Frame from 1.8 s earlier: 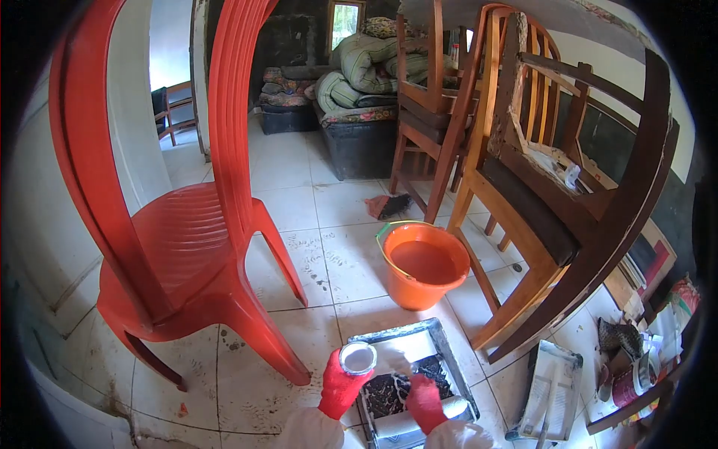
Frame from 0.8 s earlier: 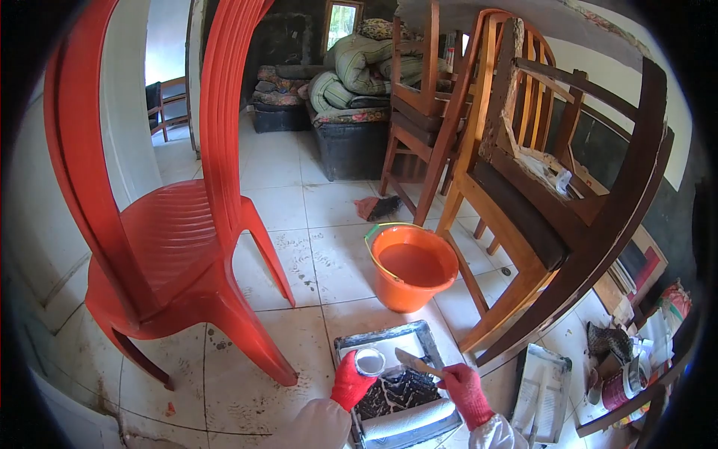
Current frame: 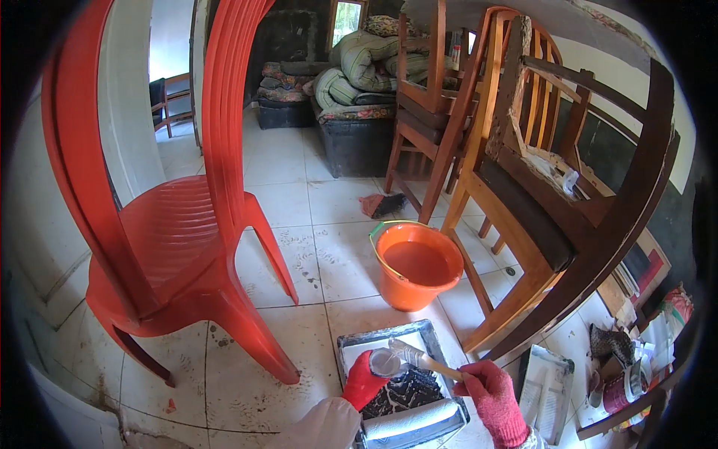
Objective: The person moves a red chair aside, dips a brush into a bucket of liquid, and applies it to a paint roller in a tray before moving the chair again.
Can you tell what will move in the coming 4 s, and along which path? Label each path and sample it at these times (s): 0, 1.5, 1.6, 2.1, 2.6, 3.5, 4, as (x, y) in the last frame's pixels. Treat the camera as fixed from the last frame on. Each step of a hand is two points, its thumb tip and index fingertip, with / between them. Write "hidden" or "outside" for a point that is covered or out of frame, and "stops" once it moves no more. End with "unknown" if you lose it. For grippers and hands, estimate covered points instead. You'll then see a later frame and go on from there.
small plastic cup of white paint: (385, 363) (387, 365) (387, 364) (376, 360) (347, 351) (351, 353) (359, 359)
wooden-handled paintbrush: (426, 361) (419, 371) (419, 370) (424, 356) (403, 353) (416, 354) (395, 379)
left hand: (394, 373)/(380, 355) (398, 376)/(383, 355) (398, 375)/(383, 354) (388, 370)/(372, 351) (362, 362)/(343, 343) (368, 365)/(348, 345) (373, 370)/(354, 350)
right hand: (469, 376)/(463, 373) (454, 380)/(451, 379) (454, 379)/(449, 378) (446, 371)/(445, 369) (401, 372)/(402, 368) (419, 375)/(419, 368) (413, 387)/(414, 382)

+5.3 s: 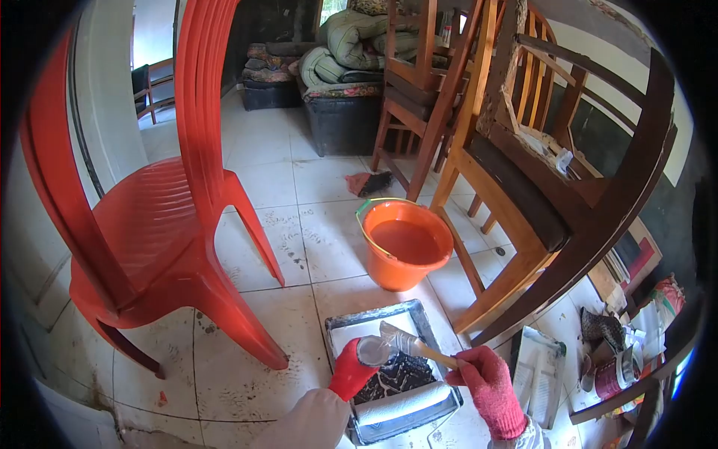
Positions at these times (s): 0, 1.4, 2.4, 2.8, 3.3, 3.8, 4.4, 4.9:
small plastic cup of white paint: (374, 351) (369, 347) (345, 337) (345, 337) (344, 342) (361, 352) (373, 353) (374, 354)
wooden-handled paintbrush: (420, 349) (420, 341) (373, 358) (410, 336) (373, 365) (421, 351) (418, 354) (415, 356)
left hand: (384, 361)/(371, 343) (381, 357)/(365, 337) (361, 348)/(341, 326) (360, 349)/(340, 328) (360, 354)/(338, 332) (374, 362)/(358, 342) (385, 365)/(370, 344) (388, 366)/(370, 345)
right hand: (463, 363)/(459, 362) (443, 357)/(441, 355) (381, 378)/(378, 371) (413, 354)/(412, 348) (386, 376)/(387, 370) (452, 366)/(449, 364) unknown

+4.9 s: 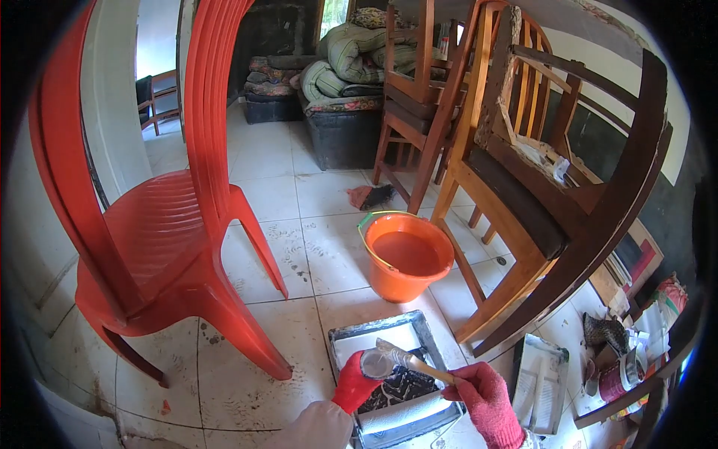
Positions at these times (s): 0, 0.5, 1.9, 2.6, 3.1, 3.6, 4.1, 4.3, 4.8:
small plastic cup of white paint: (377, 364) (378, 364) (329, 353) (343, 362) (365, 363) (372, 362) stops
wooden-handled paintbrush: (416, 364) (414, 365) (379, 349) (403, 352) (420, 353) (412, 359) stops
left hand: (390, 375)/(373, 355) (391, 374)/(376, 355) (346, 365)/(323, 341) (358, 375)/(338, 352) (375, 373)/(360, 351) (384, 372)/(367, 352) stops
right hand: (461, 383)/(455, 381) (458, 384)/(452, 381) (381, 369)/(381, 364) (418, 363)/(419, 360) (456, 367)/(451, 365) (457, 377)/(450, 373) (460, 378)/(453, 368) (460, 377)/(454, 370) (456, 379)/(449, 375)

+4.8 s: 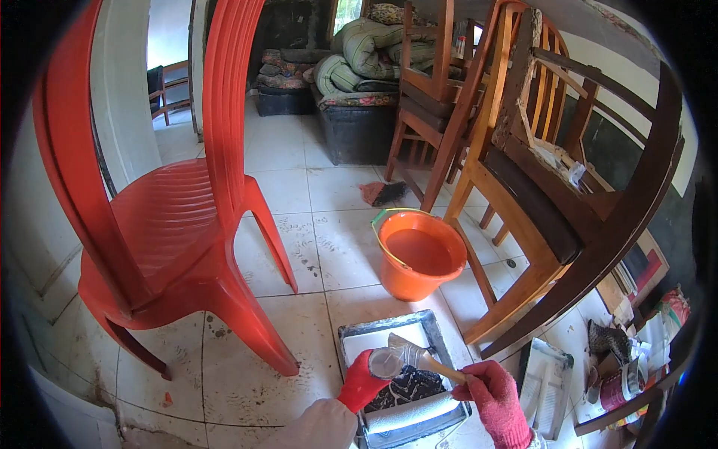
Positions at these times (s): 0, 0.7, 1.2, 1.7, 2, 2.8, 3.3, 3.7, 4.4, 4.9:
small plastic cup of white paint: (385, 364) (373, 357) (343, 350) (363, 357) (380, 362) (385, 361) (388, 360) (389, 360) (362, 354) (346, 350)
wooden-handled paintbrush: (427, 363) (425, 350) (387, 348) (401, 362) (426, 359) (427, 362) (426, 364) (422, 365) (426, 346) (372, 356)
left hand: (397, 374)/(380, 353) (385, 369)/(368, 348) (359, 362)/(337, 339) (377, 370)/(359, 347) (388, 373)/(374, 351) unknown
right hand: (471, 381)/(464, 377) (440, 363)/(441, 358) (385, 371)/(385, 363) (422, 376)/(422, 371) (459, 375)/(454, 372) (470, 385)/(463, 377) (471, 387)/(465, 380) (465, 387)/(458, 380) (432, 358)/(432, 353) (375, 383)/(374, 371)

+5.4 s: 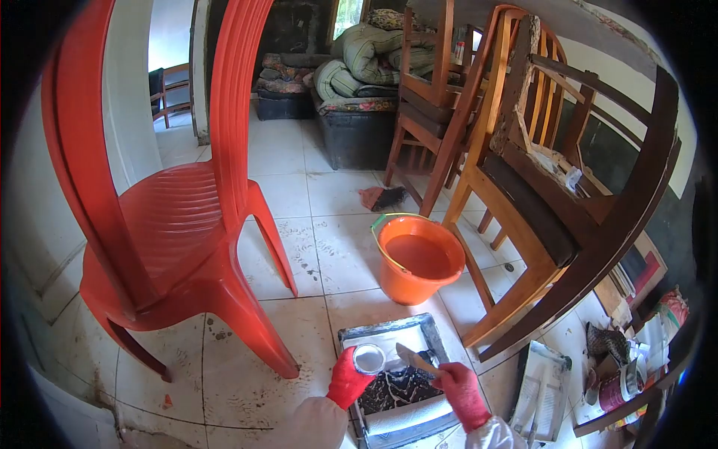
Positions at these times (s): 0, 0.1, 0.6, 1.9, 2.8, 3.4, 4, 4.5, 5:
small plastic cup of white paint: (369, 359) (373, 360) (385, 361) (386, 361) (345, 354) (380, 360) (390, 360) stops
wooden-handled paintbrush: (418, 361) (423, 360) (422, 362) (423, 358) (372, 357) (430, 355) (426, 357) (423, 361) (421, 363)
left hand: (379, 369)/(363, 349) (382, 370)/(367, 350) (394, 373)/(379, 351) (394, 372)/(381, 351) (362, 365)/(340, 343) (387, 371)/(375, 350) (401, 370)/(383, 350) stops
right hand: (443, 374)/(439, 370) (450, 373)/(445, 369) (462, 376)/(453, 373) (457, 377)/(451, 371) (377, 385)/(373, 372) (458, 368)/(451, 364) (466, 371)/(456, 365) (465, 378)/(454, 369) (458, 377)/(448, 371)

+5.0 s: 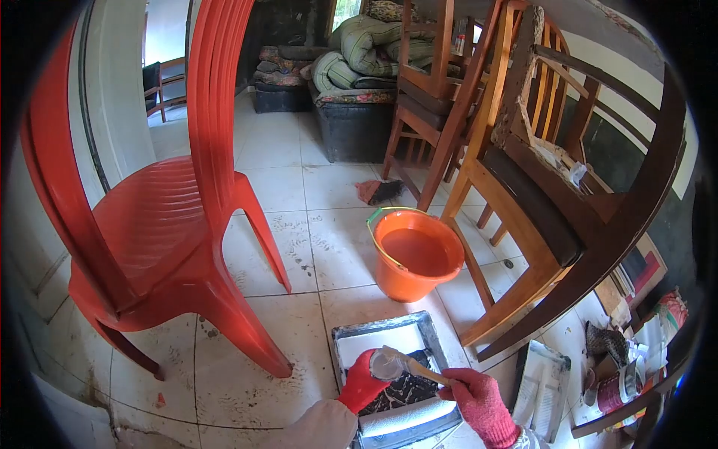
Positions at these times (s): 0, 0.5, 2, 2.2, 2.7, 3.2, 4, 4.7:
small plastic cup of white paint: (386, 365) (372, 356) (359, 359) (363, 359) (383, 359) (383, 360) (382, 359) (343, 349)
wooden-handled paintbrush: (416, 367) (423, 351) (385, 370) (404, 361) (421, 357) (421, 360) (421, 353) (377, 352)
left hand: (398, 377)/(380, 352) (383, 366)/(367, 345) (373, 369)/(355, 350) (374, 370)/(359, 351) (391, 369)/(376, 350) (392, 370)/(378, 352) (392, 371)/(377, 350) (361, 362)/(338, 340)
right hand: (456, 382)/(445, 376) (444, 368)/(441, 361) (399, 380)/(395, 371) (430, 373)/(424, 368) (463, 371)/(452, 364) (466, 375)/(453, 367) (458, 371)/(449, 365) (380, 380)/(376, 368)

